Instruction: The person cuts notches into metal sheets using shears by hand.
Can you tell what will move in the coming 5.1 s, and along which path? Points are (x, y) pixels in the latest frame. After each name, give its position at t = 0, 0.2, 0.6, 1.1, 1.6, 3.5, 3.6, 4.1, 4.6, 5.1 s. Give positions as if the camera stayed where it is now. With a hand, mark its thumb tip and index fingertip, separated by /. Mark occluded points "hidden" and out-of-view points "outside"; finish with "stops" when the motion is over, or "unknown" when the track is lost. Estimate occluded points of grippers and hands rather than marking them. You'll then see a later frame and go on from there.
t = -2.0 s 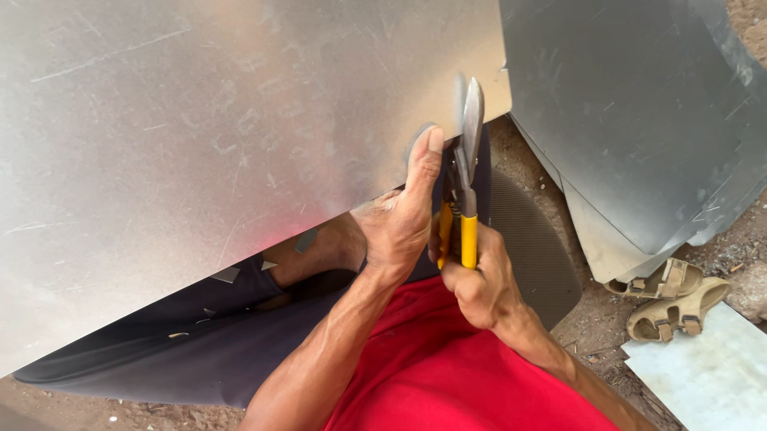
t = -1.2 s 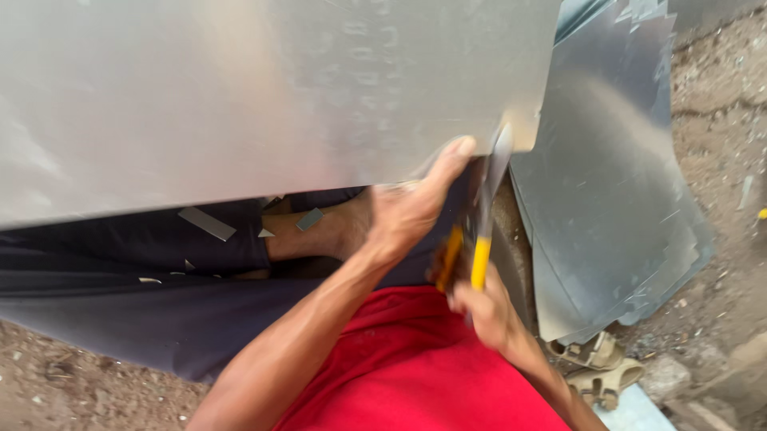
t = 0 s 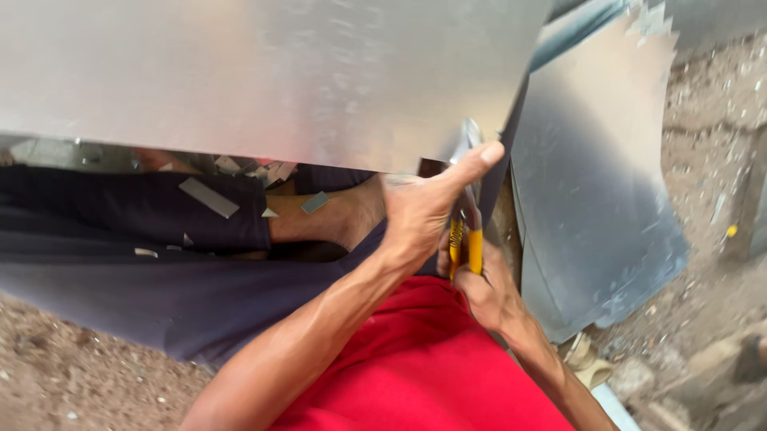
yellow-handled tin snips: (467, 210) (463, 238) (466, 226) (473, 215) (475, 208) (458, 212) (459, 209) (357, 211) (315, 206) (359, 212)
notched metal sheet: (276, 74) (314, 77) (327, 67) (288, 83) (305, 44) outside outside outside (175, 6) (190, 60)
left hand: (487, 155)/(467, 147) (501, 176)/(478, 145) (481, 152)/(475, 137) (350, 198)/(322, 175) (349, 164)/(334, 152) (330, 103)/(354, 98) (395, 169)/(392, 120) (156, 204)/(125, 159) (161, 193)/(129, 151) (147, 143)/(200, 192)
right hand: (459, 273)/(449, 260) (460, 289)/(447, 276) (467, 283)/(452, 274) (476, 275)/(456, 268) (477, 271)/(457, 262) (479, 244)/(474, 230) (477, 237)/(474, 225) (390, 285)/(372, 264) (350, 266)/(342, 257) (404, 264)/(391, 255)

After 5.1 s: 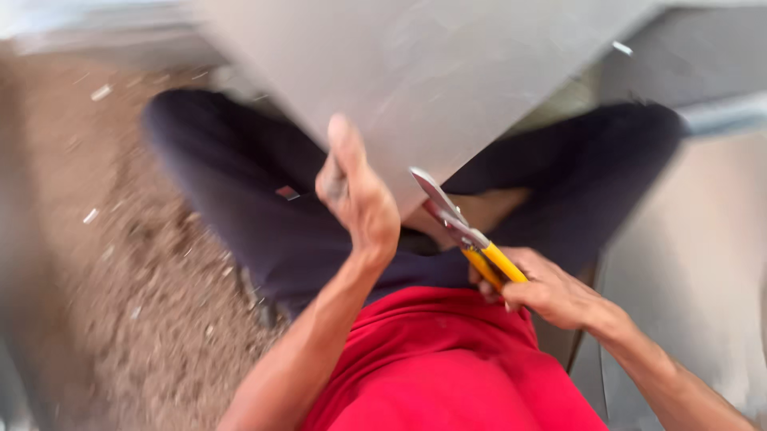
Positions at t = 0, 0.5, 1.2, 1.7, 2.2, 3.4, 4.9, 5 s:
yellow-handled tin snips: (467, 236) (559, 239) (558, 235) (530, 266) (579, 266) (565, 239) (490, 261) (514, 264)
notched metal sheet: (413, 72) (454, 96) (465, 86) (434, 63) (489, 93) (470, 107) (426, 98) (431, 98)
left hand: (354, 127)/(367, 178) (555, 173)/(555, 171) (558, 183)/(557, 177) (591, 178)/(573, 184) (550, 177)/(545, 165) (578, 190)/(579, 187) (421, 243)/(420, 208) (460, 236)/(460, 221)
right hand: (500, 296)/(484, 284) (535, 318)/(519, 252) (533, 292)/(529, 279) (524, 314)/(520, 308) (548, 323)/(532, 299) (525, 293)/(517, 278) (538, 317)/(529, 306) (543, 326)/(535, 314)

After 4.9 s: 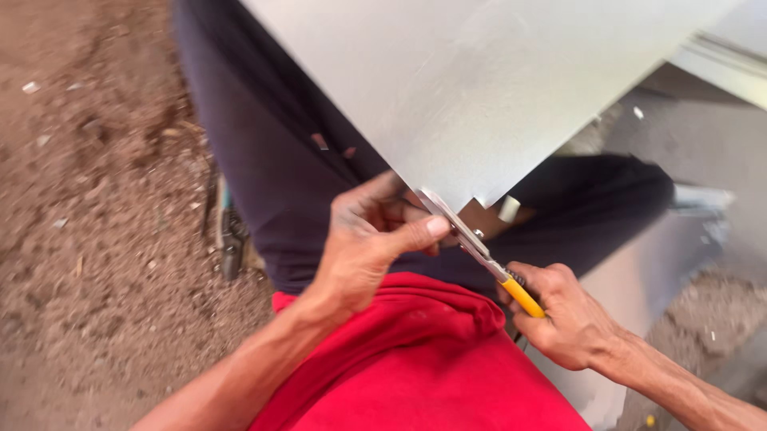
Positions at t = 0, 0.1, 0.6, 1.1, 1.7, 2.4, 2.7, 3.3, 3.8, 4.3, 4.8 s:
yellow-handled tin snips: (482, 254) (503, 261) (518, 277) (504, 271) (468, 232) (441, 295) (472, 272) stops
notched metal sheet: (467, 74) (470, 76) (433, 85) (433, 85) (582, 100) (571, 44) outside (527, 256) (614, 289) stops
left hand: (442, 221)/(440, 186) (480, 221)/(476, 207) (519, 210)/(503, 206) (423, 128)/(416, 139) (432, 172)/(407, 147) (416, 129)/(439, 75) (417, 43)/(428, 48) (490, 251)/(471, 256) (479, 15)/outside (361, 186)/(378, 157) (323, 199)/(330, 155)
right hand: (519, 312)/(511, 301) (520, 322)/(513, 311) (507, 340)/(489, 316) (493, 327)/(483, 323) (485, 309)/(460, 269) (461, 336)/(475, 304) (533, 201)/(511, 189) (580, 430)/outside (554, 334)/(566, 315) (466, 210)/(484, 203) (424, 203)/(424, 182)

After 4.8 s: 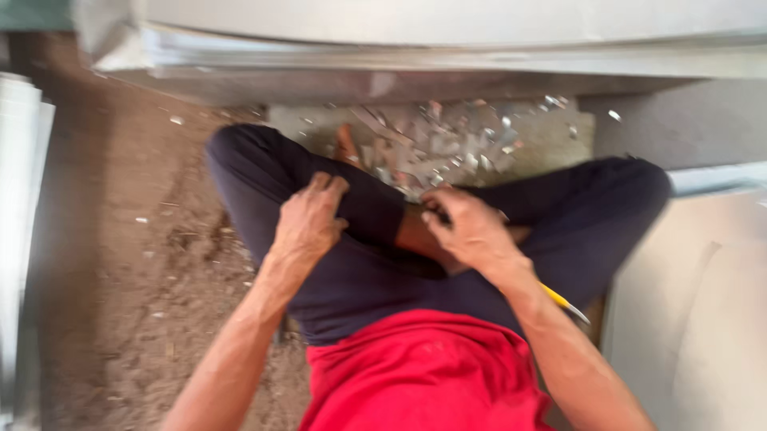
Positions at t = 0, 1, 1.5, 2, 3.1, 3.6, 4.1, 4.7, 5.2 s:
yellow-handled tin snips: (554, 297) (496, 267) (465, 230) (481, 266) (393, 225) (400, 202) (556, 308) (551, 269) (561, 256)
notched metal sheet: (443, 18) (443, 18) (443, 18) (443, 18) (305, 74) (282, 74) (442, 33) (597, 107) (589, 108)
left hand: (342, 225)/(342, 188) (240, 23)/outside (343, 168)/(333, 162) (472, 259)/(473, 234) (272, 210)/(270, 202) (266, 211)/(245, 224) (331, 102)/(353, 136) (480, 162)/(488, 168) (490, 171)/(499, 173)
right hand: (430, 219)/(429, 201) (515, 321)/(538, 289) (476, 296)/(473, 287) (476, 329)/(462, 321) (451, 268)/(417, 242) (451, 223)/(451, 218) (572, 351)/(572, 335) (557, 342)/(532, 316) (587, 316)/(567, 299)

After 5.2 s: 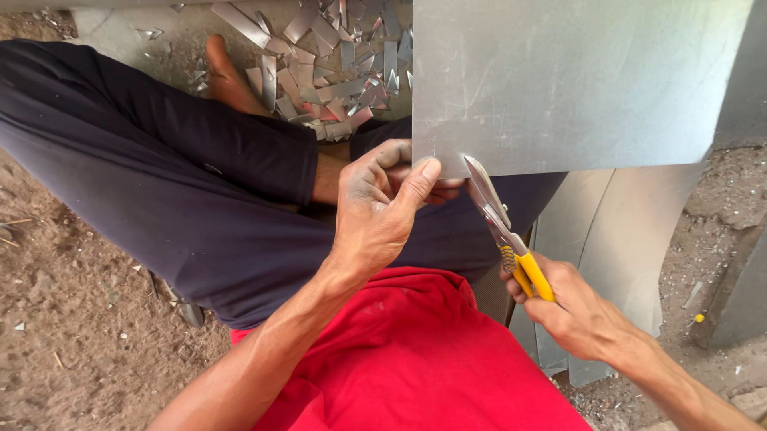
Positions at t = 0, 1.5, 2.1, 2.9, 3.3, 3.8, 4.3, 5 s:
yellow-handled tin snips: (507, 237) (528, 242) (498, 314) (450, 258) (452, 249) (464, 261) (534, 310) (512, 230)
notched metal sheet: (569, 84) (406, 77) (456, 98) (456, 80) (456, 71) (468, 58) (462, 77) (377, 2)
left hand: (434, 163)/(444, 159) (547, 168)/(545, 162) (413, 191)/(402, 162) (390, 221)/(373, 152) (397, 219)/(384, 156) (425, 227)/(421, 208) (428, 232)/(444, 200) (540, 176)/(538, 161)
right hand: (532, 303)/(511, 276) (499, 306)/(490, 297) (501, 387)/(474, 335) (469, 331)/(456, 309) (477, 321)/(462, 300) (477, 324)/(470, 305) (498, 340)/(493, 331) (471, 298)/(469, 241)

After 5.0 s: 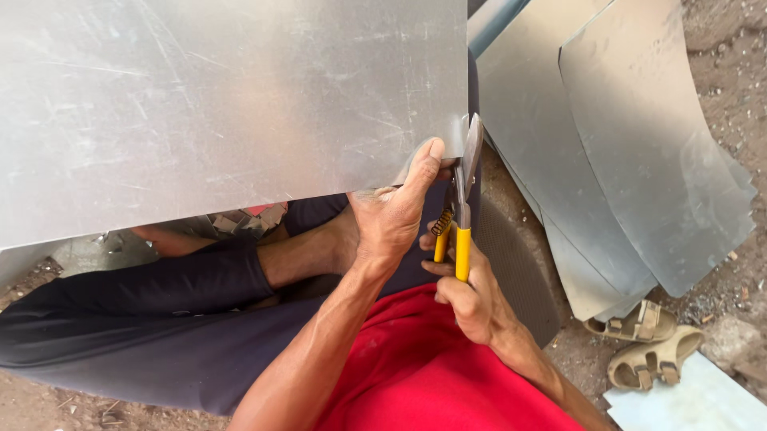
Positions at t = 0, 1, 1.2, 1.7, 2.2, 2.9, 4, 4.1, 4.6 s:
yellow-handled tin snips: (460, 204) (520, 230) (476, 227) (495, 218) (370, 263) (373, 246) (348, 252) (347, 250) (357, 249)
notched metal sheet: (234, 102) (257, 99) (234, 106) (130, 67) (130, 67) (130, 67) (196, 137) (196, 144) (203, 167)
plain metal sheet: (22, 261) (22, 261) (22, 261) (22, 261) outside outside hidden hidden hidden
left hand: (433, 152)/(430, 139) (452, 171)/(440, 153) (362, 197)/(357, 167) (168, 272)/(211, 239) (10, 303)/(42, 283) outside (207, 277)/(186, 240) (208, 279)/(186, 243) (158, 256)/(182, 267)
right hand: (446, 283)/(431, 231) (496, 286)/(487, 275) (489, 283)/(483, 275) (486, 278)/(475, 269) (403, 314)/(382, 295) (412, 301)/(388, 281) (386, 314)/(373, 288) (387, 313)/(374, 291) (394, 292)/(392, 290)

